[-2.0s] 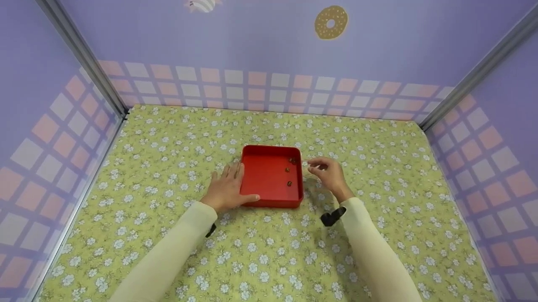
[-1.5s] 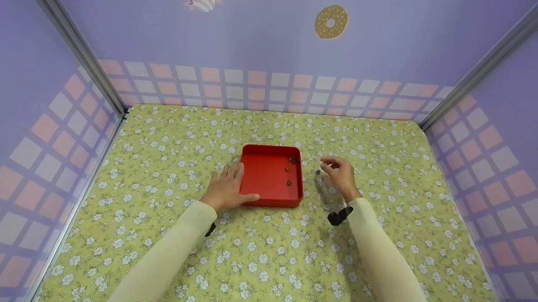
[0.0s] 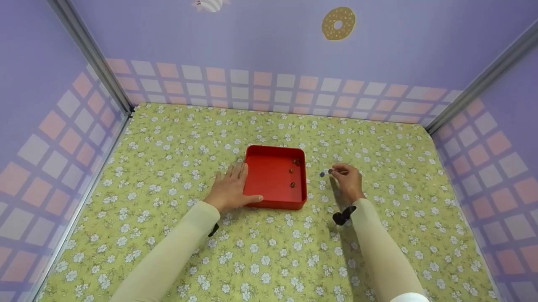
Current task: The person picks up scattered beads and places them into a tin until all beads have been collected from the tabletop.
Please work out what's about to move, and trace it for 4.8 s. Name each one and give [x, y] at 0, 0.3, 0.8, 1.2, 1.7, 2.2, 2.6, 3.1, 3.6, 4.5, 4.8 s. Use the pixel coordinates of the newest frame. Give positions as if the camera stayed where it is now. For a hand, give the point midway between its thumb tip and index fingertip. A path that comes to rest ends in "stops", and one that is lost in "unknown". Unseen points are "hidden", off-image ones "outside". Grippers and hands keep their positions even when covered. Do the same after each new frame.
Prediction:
dark glass bead: [330, 171] [330, 171] [330, 171] [330, 171] [329, 170] [330, 168] [331, 167] [330, 165] [326, 161] [319, 161] [314, 164]
right hand: [329, 166] [329, 167] [326, 167] [326, 167] [326, 166] [327, 164] [327, 163] [326, 162] [321, 158] [314, 157] [309, 159]

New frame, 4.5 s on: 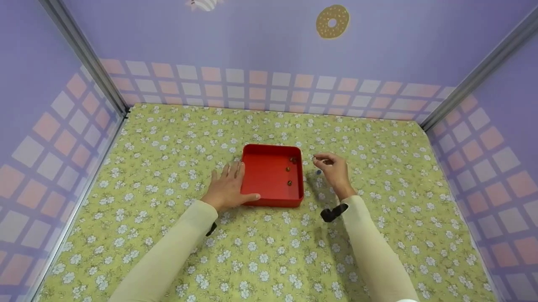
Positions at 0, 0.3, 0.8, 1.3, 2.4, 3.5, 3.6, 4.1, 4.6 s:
dark glass bead: [314, 158] [309, 160] [302, 162] [284, 173] stops
right hand: [311, 155] [305, 157] [298, 159] [294, 161] [304, 156] [312, 158] [312, 159] [316, 163] [316, 165]

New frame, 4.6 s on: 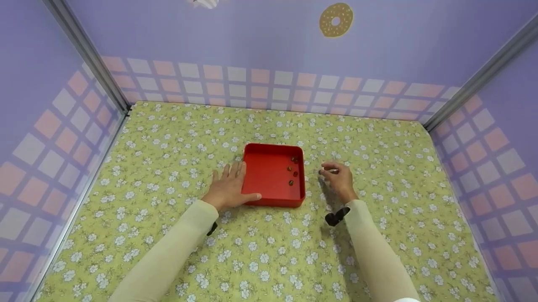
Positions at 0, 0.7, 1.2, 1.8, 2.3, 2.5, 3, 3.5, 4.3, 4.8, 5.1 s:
blue glass bead: [320, 172] [320, 172] [320, 173] [320, 172] [320, 170] [319, 169] [318, 167] [317, 167] [311, 164] [307, 163] [304, 163]
right hand: [318, 165] [318, 167] [317, 168] [317, 167] [317, 165] [317, 164] [315, 163] [312, 161] [307, 160] [303, 159] [301, 159]

